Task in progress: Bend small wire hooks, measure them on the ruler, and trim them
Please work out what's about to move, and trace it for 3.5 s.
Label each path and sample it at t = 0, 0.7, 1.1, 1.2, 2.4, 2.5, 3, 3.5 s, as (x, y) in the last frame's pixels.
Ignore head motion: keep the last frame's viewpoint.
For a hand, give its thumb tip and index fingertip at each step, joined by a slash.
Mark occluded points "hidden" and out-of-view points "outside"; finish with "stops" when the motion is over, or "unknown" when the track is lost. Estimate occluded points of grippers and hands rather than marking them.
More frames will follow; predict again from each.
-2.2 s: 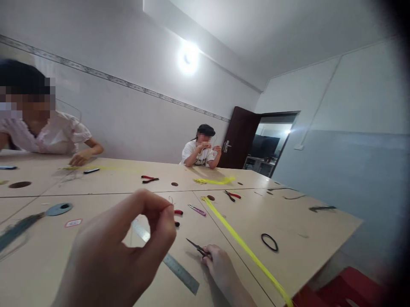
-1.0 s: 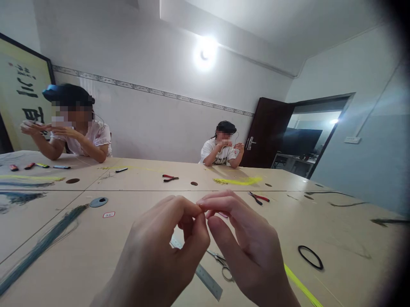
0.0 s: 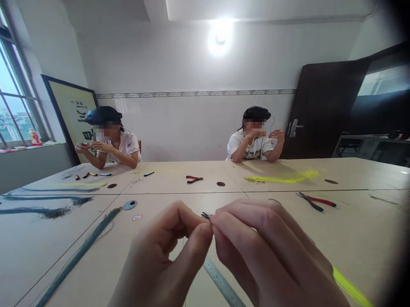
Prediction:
small wire hook with attached thread: (211, 221) (221, 248) (232, 275) (234, 275) (222, 272) (223, 273) (227, 269) hidden
left hand: (208, 218)/(206, 239) (211, 264)/(214, 262) unknown

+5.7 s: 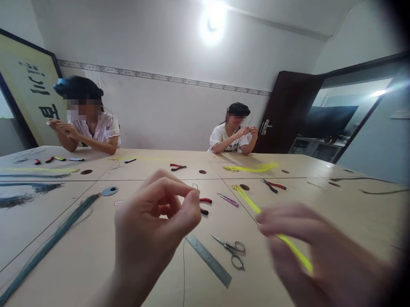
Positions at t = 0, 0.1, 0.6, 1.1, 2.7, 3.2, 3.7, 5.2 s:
small wire hook with attached thread: (195, 187) (188, 181) (180, 179) (178, 186) (165, 178) (172, 179) (177, 179) (177, 181)
small metal scissors: (227, 247) (227, 247) (227, 247) (225, 253) (191, 230) (223, 171) (222, 197) hidden
left hand: (188, 190)/(196, 208) (183, 185)/(190, 202) (174, 182)/(180, 198) (169, 191)/(176, 211) (161, 185)/(162, 196) unknown

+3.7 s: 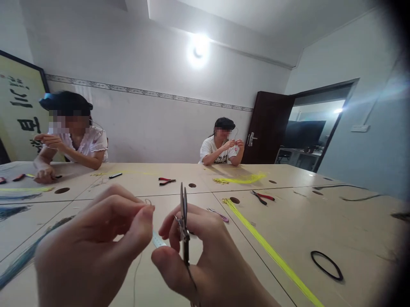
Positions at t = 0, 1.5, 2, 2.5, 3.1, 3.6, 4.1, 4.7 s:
small metal scissors: (184, 229) hidden hidden hidden hidden hidden (165, 259) hidden
left hand: (146, 205)/(142, 234) (138, 211)/(144, 231) (139, 210)/(146, 232) (136, 212)/(144, 232) (139, 213)/(146, 233) (145, 216)/(150, 238) (138, 213)/(142, 243) (135, 214)/(142, 246)
right hand: (142, 258)/(170, 253) outside/(178, 290) outside/(175, 286) (124, 306)/(174, 289) outside/(186, 295) outside/(193, 292) outside/(189, 294) outside/(194, 297)

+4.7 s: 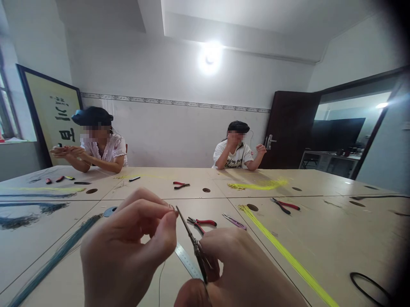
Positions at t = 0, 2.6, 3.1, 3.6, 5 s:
small wire hook with attached thread: (172, 207) (165, 214) (165, 215) (165, 216) (169, 213)
small metal scissors: (195, 244) (228, 275) (214, 265) (206, 227) (198, 254)
left hand: (164, 212)/(171, 238) (159, 219)/(161, 237) unknown
right hand: (161, 302)/(215, 293) (189, 264)/(187, 246) (211, 253)/(208, 247) (186, 246)/(210, 287) outside/(211, 305)

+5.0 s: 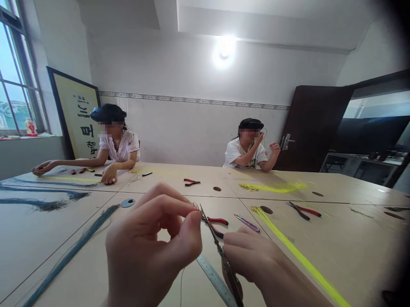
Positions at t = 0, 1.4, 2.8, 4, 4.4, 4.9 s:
small metal scissors: (219, 248) (405, 195) (209, 268) (237, 239) (223, 246) (219, 244)
right hand: outside/(232, 298) outside/(341, 238) outside outside/(246, 292) outside/(238, 289) outside/(225, 287)

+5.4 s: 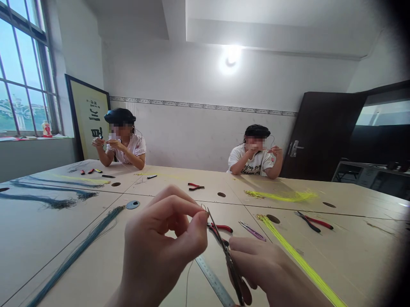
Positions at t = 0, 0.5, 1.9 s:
right hand: outside/(244, 303) outside/(244, 305) outside

